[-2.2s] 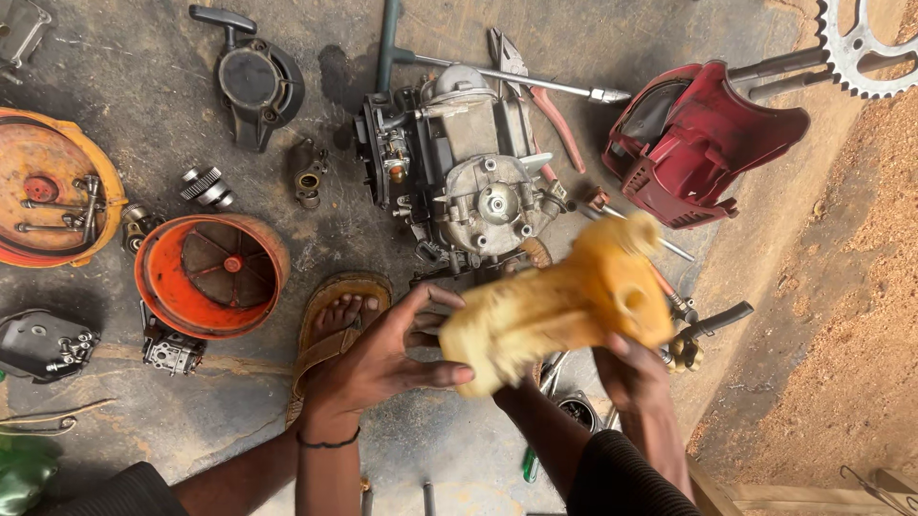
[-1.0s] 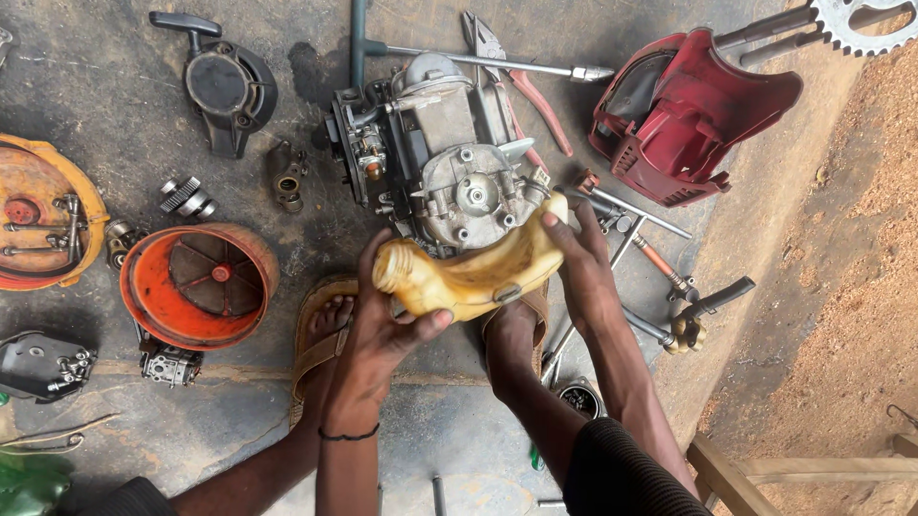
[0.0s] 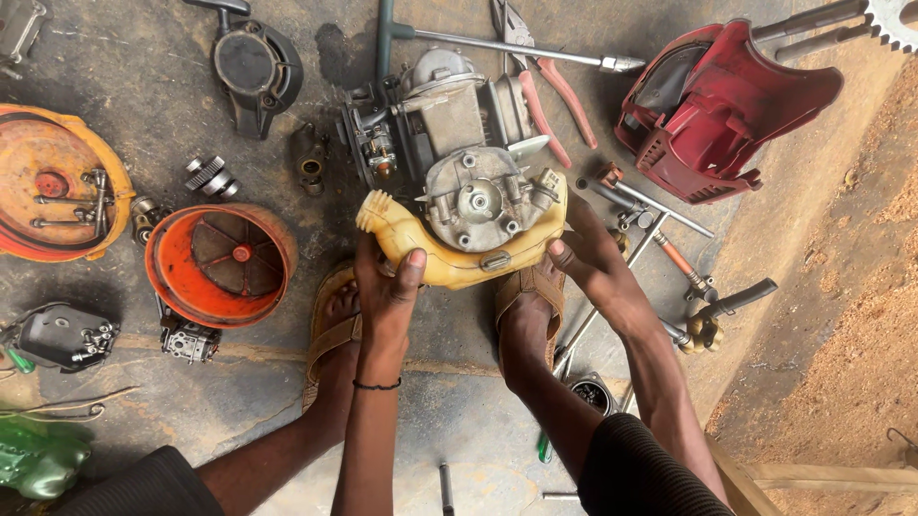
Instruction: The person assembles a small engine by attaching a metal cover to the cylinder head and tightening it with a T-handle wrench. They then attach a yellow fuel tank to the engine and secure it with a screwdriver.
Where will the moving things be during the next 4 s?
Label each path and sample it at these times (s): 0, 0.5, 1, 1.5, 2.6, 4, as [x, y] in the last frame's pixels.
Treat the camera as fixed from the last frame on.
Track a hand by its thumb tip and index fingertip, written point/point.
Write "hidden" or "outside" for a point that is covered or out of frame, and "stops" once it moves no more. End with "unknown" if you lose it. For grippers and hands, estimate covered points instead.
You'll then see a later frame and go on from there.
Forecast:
black recoil starter cover: [252, 64] [252, 64] [263, 61] [489, 93] [518, 189] [506, 175]
left hand: [421, 259]/[398, 213] [392, 231]/[325, 181] [310, 91]/[215, 37] [549, 150]/[440, 49] [536, 210]/[466, 170] [354, 8]/[356, 5]
right hand: [549, 247]/[566, 193] [566, 241]/[583, 194] [593, 236]/[629, 192] [578, 243]/[625, 162] [547, 240]/[567, 172] [620, 257]/[623, 239]

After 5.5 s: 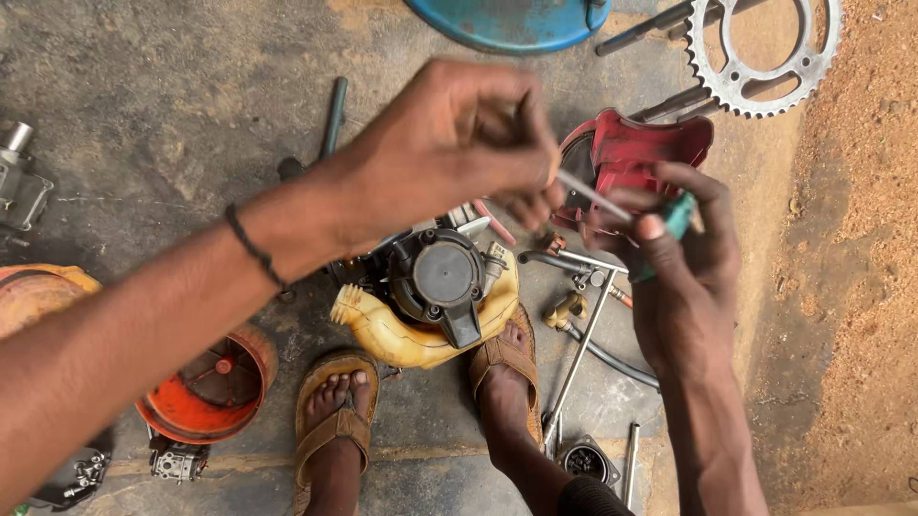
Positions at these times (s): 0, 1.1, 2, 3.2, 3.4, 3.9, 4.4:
black recoil starter cover: [440, 274] [452, 313] [454, 310] [452, 290] stops
teal T-handle wrench: [660, 236] [567, 248] [553, 298] [546, 291] [558, 317] [553, 301] [566, 290]
left hand: [543, 165]/[536, 171] [477, 314]/[480, 294] [472, 314]/[478, 298] [482, 302]/[532, 300] [491, 303]/[540, 313] [502, 296]/[512, 289] [524, 321]/[529, 288]
right hand: [644, 210]/[675, 163] [563, 269]/[572, 232] [530, 299]/[533, 272] [593, 366]/[549, 305] [604, 348]/[578, 286] [635, 332]/[573, 273] [589, 332]/[617, 330]

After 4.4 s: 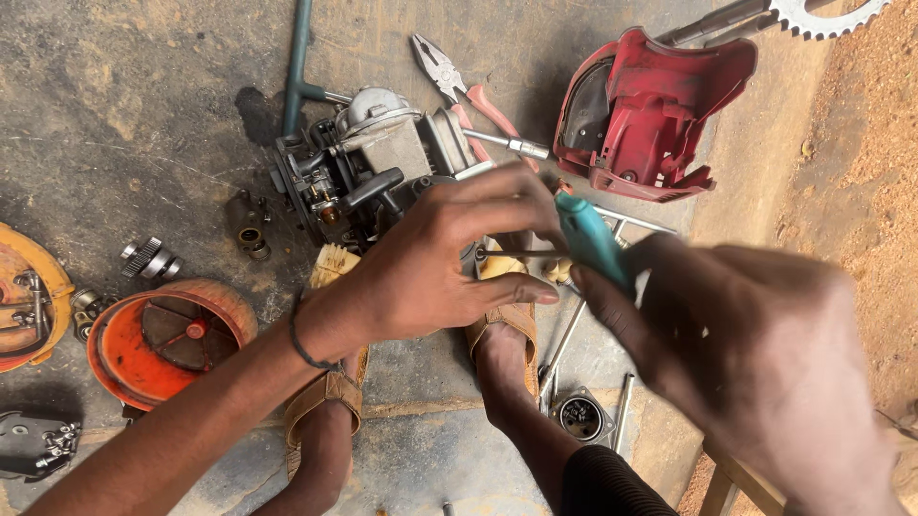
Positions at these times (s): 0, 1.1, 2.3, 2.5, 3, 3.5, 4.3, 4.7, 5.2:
black recoil starter cover: [423, 193] [423, 193] [423, 193] [423, 193] [423, 193] [423, 193] [464, 245] [459, 248] [457, 242]
teal T-handle wrench: [594, 247] [580, 253] [582, 254] [579, 252] [582, 247] [574, 252] [589, 277] [573, 285] [555, 267]
left hand: [543, 283]/[553, 244] [537, 275]/[540, 255] [524, 270]/[530, 251] [525, 268]/[538, 252] [522, 265]/[536, 249] [518, 267]/[531, 251] [488, 297]/[503, 225] [416, 306]/[511, 215] [423, 302]/[503, 215]
right hand: [617, 294]/[648, 292] [614, 278]/[643, 252] [626, 286]/[634, 262] [627, 283]/[643, 266] [620, 269]/[631, 241] [614, 304]/[603, 244] [611, 325]/[606, 249] [591, 319]/[580, 234] [499, 301]/[559, 226]

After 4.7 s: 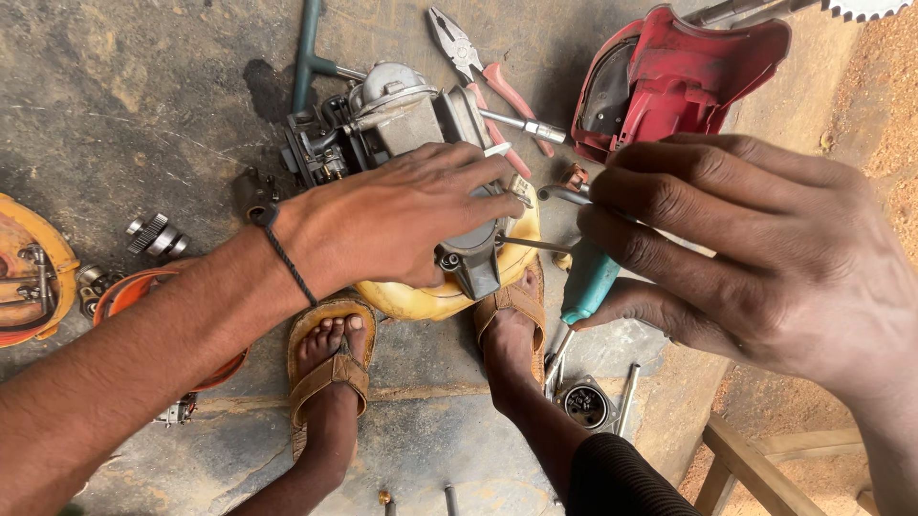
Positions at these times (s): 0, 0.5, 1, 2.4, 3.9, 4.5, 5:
black recoil starter cover: [470, 232] [469, 227] [461, 246] [474, 227] [465, 213] stops
teal T-handle wrench: [592, 272] [575, 253] [519, 303] [610, 278] [530, 296] [569, 304] [554, 303]
left hand: [424, 290]/[525, 199] [432, 286]/[517, 199] [456, 289]/[493, 212] [457, 298]/[525, 199] [489, 291]/[500, 284] [531, 298]/[527, 275] [496, 309]/[531, 287]
right hand: [609, 308]/[602, 219] [515, 287]/[581, 211] [522, 356]/[485, 378] [535, 306]/[516, 297] [633, 254]/[630, 223] [554, 322]/[571, 245] [617, 393]/[540, 292]

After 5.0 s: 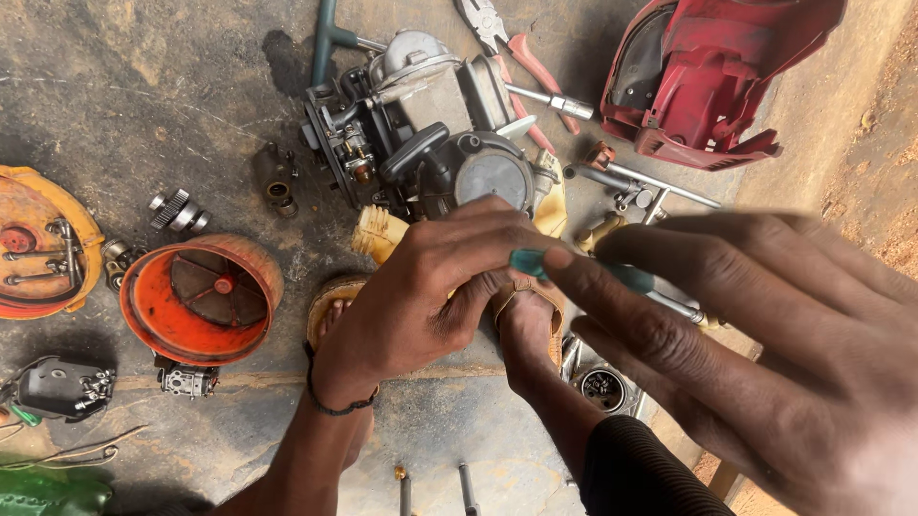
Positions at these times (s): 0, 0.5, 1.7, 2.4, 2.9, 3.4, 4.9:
teal T-handle wrench: [581, 269] [576, 267] [587, 269] [581, 273] [561, 293] [570, 275] hidden
left hand: [517, 278]/[556, 255] [520, 260]/[545, 255] [538, 257]/[540, 237] [539, 268]/[535, 242] [526, 283]/[549, 252] [502, 259]/[529, 249] [515, 262]/[539, 183]
right hand: [645, 361]/[571, 252] [680, 273]/[644, 207] [615, 268]/[621, 252] [589, 295]/[578, 221] [609, 356]/[550, 266] [587, 348]/[532, 264] [496, 349]/[481, 277]

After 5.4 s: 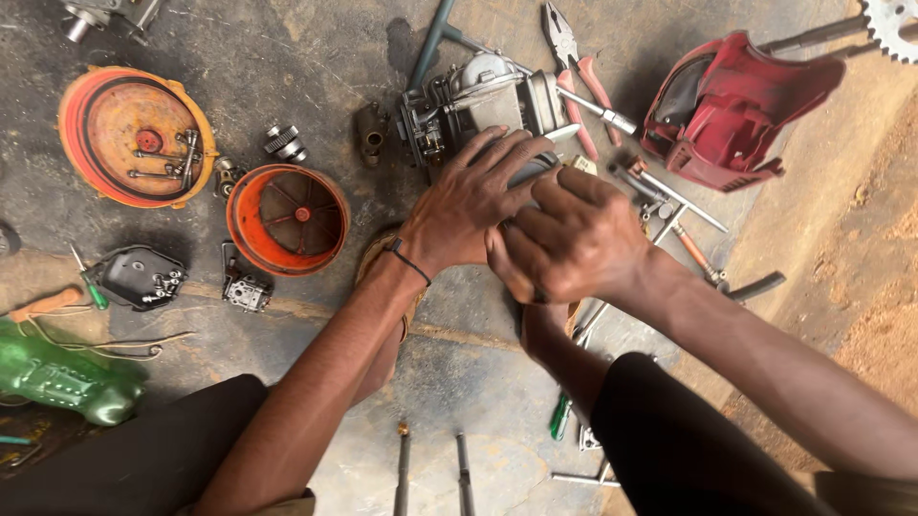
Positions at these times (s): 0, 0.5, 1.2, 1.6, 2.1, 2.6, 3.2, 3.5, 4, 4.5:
teal T-handle wrench: hidden hidden hidden hidden hidden hidden [598, 238] [614, 224] hidden hidden
left hand: [542, 246]/[559, 167] [527, 231]/[546, 170] [518, 241]/[565, 163] [523, 239]/[551, 172] [518, 254]/[544, 158] [522, 256]/[545, 166] [511, 253]/[551, 155] [515, 250]/[556, 151] [517, 248]/[550, 148] [518, 242]/[547, 151]
right hand: [518, 216]/[545, 236] [551, 242]/[553, 233] [514, 234]/[518, 219] [502, 249]/[515, 231] [554, 199]/[562, 200] [565, 255]/[585, 219] [598, 262]/[637, 222] [612, 239]/[642, 207] [522, 226]/[521, 200] [557, 218]/[564, 181]

